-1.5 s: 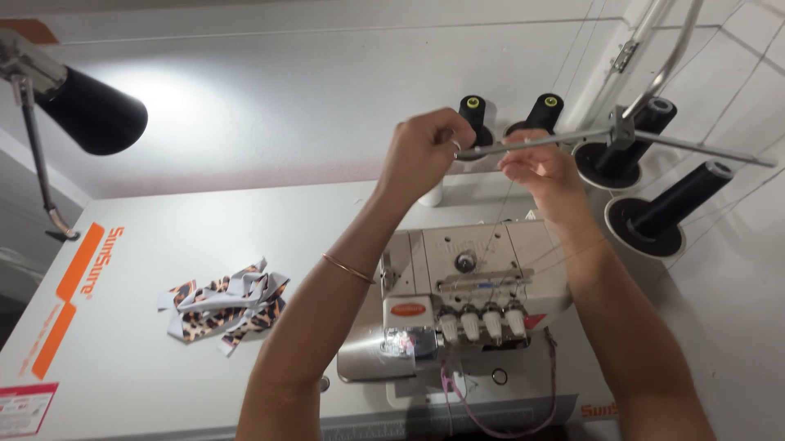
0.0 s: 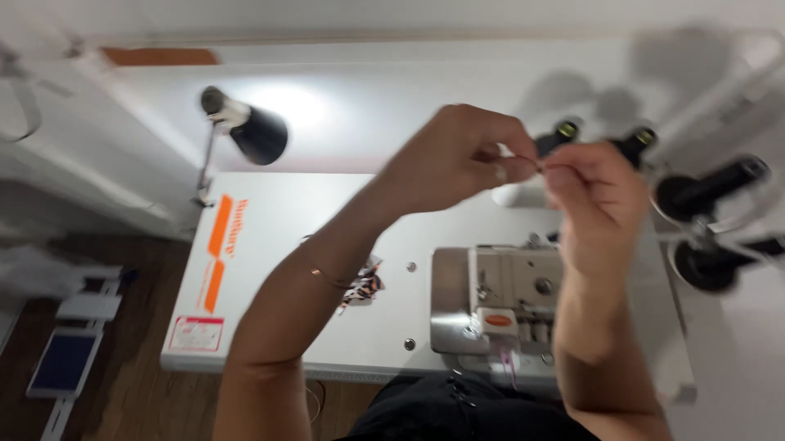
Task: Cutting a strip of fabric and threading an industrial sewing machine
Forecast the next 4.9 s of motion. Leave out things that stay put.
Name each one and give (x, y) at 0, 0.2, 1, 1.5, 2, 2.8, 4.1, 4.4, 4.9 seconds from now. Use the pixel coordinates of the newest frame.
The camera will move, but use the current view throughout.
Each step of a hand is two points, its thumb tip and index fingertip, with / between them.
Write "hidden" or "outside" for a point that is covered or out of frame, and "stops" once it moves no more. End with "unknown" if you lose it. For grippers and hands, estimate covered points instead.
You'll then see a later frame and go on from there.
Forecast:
thin black sewing thread: (540, 165) (571, 165) (645, 108) (655, 91) (716, 89) outside outside outside (639, 238)
left hand: (529, 169)/(532, 170) (552, 163)/(565, 172) (625, 93)/(642, 104) (645, 90)/(666, 42) (702, 78)/(711, 70) outside outside outside (582, 238)/(601, 240)
right hand: (553, 168)/(552, 161) (576, 174)/(571, 171) (646, 126)/(659, 115) (663, 89)/(655, 98) (760, 79)/(717, 109) outside outside (764, 26)/(754, 43) (659, 227)/(663, 236)

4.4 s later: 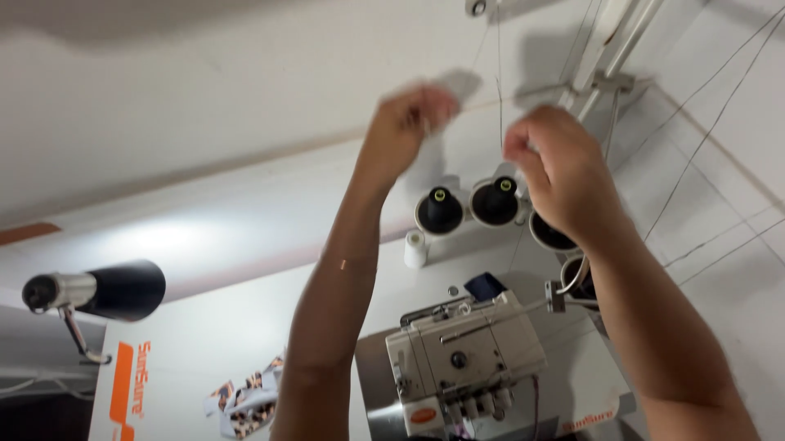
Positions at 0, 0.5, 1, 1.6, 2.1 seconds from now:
thin black sewing thread: (500, 113) (500, 329) (481, 348) (473, 355) (465, 331)
left hand: (429, 117)/(454, 111) (459, 333)/(477, 329) (480, 342)/(478, 332) (466, 351)/(463, 330) (460, 350)/(457, 344)
right hand: (516, 143)/(513, 158) (505, 324)/(513, 331) (475, 377)/(483, 370) (470, 366)/(473, 366) (478, 322)/(471, 325)

